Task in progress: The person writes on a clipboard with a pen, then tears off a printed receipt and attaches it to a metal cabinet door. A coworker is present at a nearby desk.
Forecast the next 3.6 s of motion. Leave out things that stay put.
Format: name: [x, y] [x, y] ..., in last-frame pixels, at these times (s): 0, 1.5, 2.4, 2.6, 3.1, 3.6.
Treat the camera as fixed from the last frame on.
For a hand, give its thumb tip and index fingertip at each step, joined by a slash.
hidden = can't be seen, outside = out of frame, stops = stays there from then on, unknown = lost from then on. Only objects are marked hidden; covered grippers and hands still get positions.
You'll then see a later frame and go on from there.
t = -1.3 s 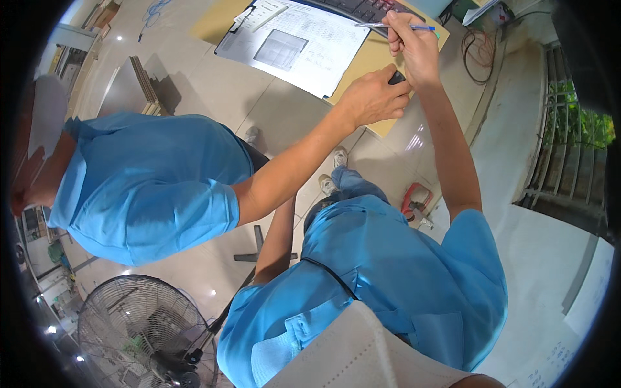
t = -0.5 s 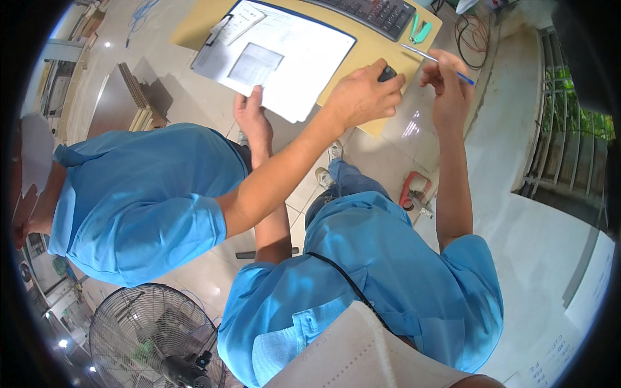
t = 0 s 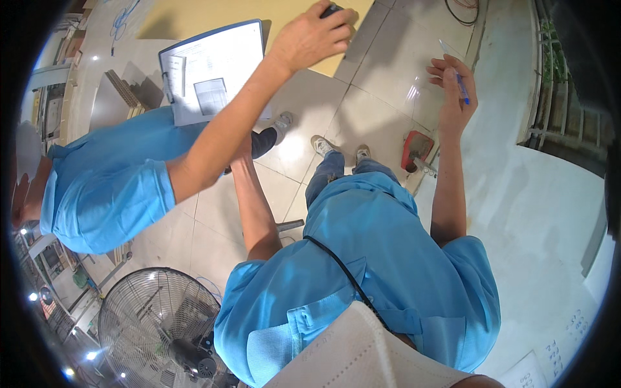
blue clipboard with forms: [213, 73] [355, 206] [347, 226] [347, 222] [346, 220] [346, 215]
blue ballpoint pen: [457, 75] [444, 198] [404, 232] stops
left hand: [279, 78]/[279, 64] [388, 177]/[384, 178] [373, 209]/[371, 203] [376, 211]/[371, 205] [376, 216]/[370, 208] [377, 216]/[370, 206]
right hand: [451, 70]/[447, 56] [439, 201]/[446, 183] [392, 230]/[390, 226] stops

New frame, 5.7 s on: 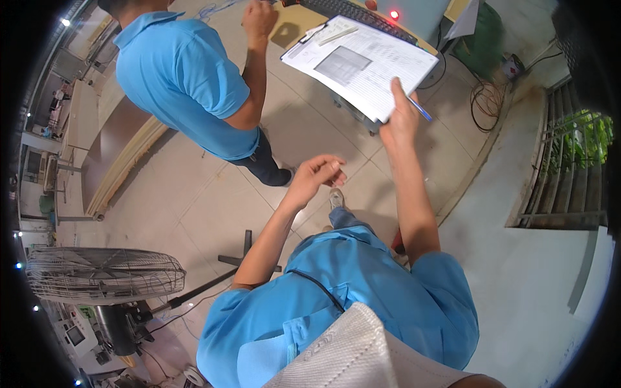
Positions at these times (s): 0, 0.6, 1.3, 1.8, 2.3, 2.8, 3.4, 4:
blue clipboard with forms: [359, 66] [308, 32] [301, 26] stops
blue ballpoint pen: [417, 107] [352, 49] hidden hidden hidden [319, 25] [319, 25] hidden
long folded printed paper strip: [336, 32] [290, 17] [308, 29] [308, 29] [308, 29] [307, 25] [306, 22] [306, 4]
left hand: [335, 160]/[342, 163] [299, 37]/[300, 42] [225, 32]/[227, 35] outside outside outside outside outside
right hand: [396, 81]/[396, 75] [343, 21]/[346, 14] outside outside outside outside outside outside

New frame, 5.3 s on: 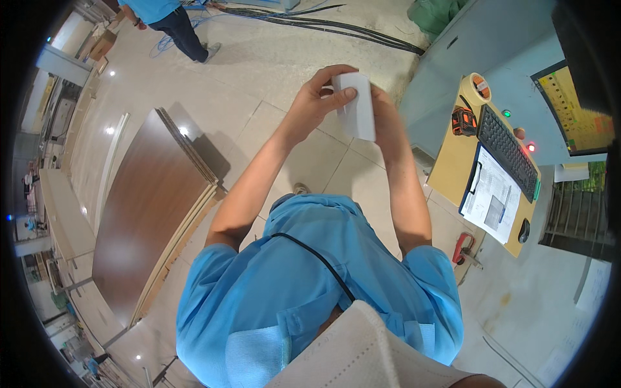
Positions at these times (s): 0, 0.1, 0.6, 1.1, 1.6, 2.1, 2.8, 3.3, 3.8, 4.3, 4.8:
long folded printed paper strip: [356, 105] [340, 106] [338, 72] [348, 30] [360, 26] [346, 30] [367, 26] [354, 32] [350, 37] [351, 35] [344, 40]
left hand: [347, 91]/[352, 75] [334, 82]/[339, 74] [336, 25]/[338, 25] outside outside outside outside outside outside outside outside
right hand: [355, 90]/[345, 86] [336, 88]/[324, 83] [351, 23]/[351, 19] outside outside outside outside outside outside outside outside

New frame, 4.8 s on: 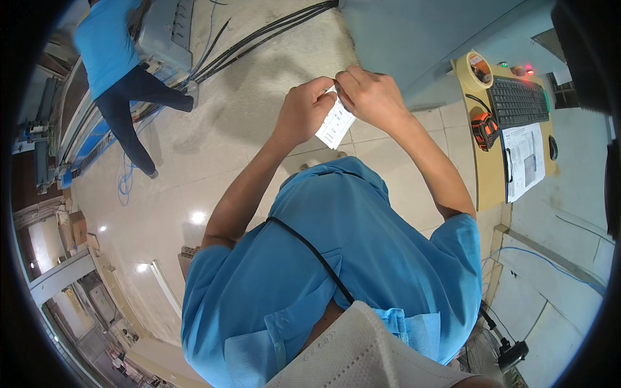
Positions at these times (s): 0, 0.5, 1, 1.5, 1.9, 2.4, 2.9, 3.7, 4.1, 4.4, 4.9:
long folded printed paper strip: [335, 120] [330, 115] [323, 115] [308, 86] [325, 73] [331, 68] [328, 71] [315, 63] [313, 61] [312, 61] [311, 71]
left hand: [330, 97]/[335, 92] [326, 89]/[337, 86] [316, 95]/[320, 92] [291, 74]/[299, 73] [293, 69]/[307, 67] [298, 72]/[306, 61] [304, 63]/[313, 59] [294, 36]/[298, 34] [294, 33]/[299, 35] [293, 33]/[297, 34] [298, 49]/[309, 53]
right hand: [341, 87]/[344, 83] [342, 84]/[343, 84] [338, 82]/[340, 80] [321, 80]/[327, 73] [357, 49]/[359, 47] [375, 50]/[377, 40] [351, 54]/[356, 47] [338, 87]/[324, 89] [339, 91]/[328, 104] [330, 93]/[326, 107] [325, 102]/[331, 96]

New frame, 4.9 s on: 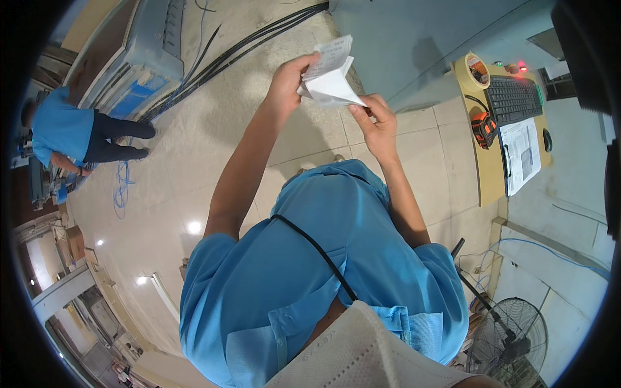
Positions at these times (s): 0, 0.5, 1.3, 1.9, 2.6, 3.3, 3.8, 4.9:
long folded printed paper strip: [330, 76] [394, 126] [538, 214] [541, 194] [537, 197] [531, 200] [534, 201] [521, 169]
short printed paper slip: hidden hidden [514, 164] [529, 159] [523, 161] [516, 164] [517, 168] [519, 170]
left hand: [314, 53]/[325, 58] [395, 107]/[390, 115] [532, 176]/[532, 161] [534, 163]/[540, 159] [530, 163]/[535, 160] [528, 163]/[534, 160] [529, 163]/[534, 160] [520, 169]/[514, 159]
right hand: [348, 108]/[352, 102] [420, 131]/[424, 124] [545, 198]/[543, 192] [545, 172]/[541, 169] [540, 175]/[537, 177] [534, 178]/[533, 170] [534, 181]/[534, 180] [532, 170]/[533, 163]

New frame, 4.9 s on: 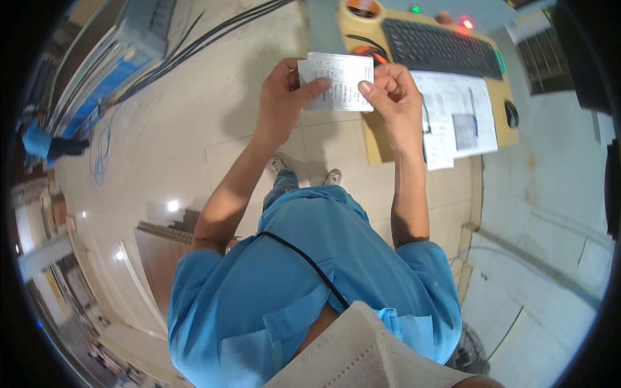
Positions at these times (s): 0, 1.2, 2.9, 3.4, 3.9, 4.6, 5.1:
long folded printed paper strip: [337, 82] outside outside outside outside hidden hidden
left hand: [326, 80]/[320, 70] outside outside outside outside outside outside
right hand: [363, 81]/[372, 75] outside unknown

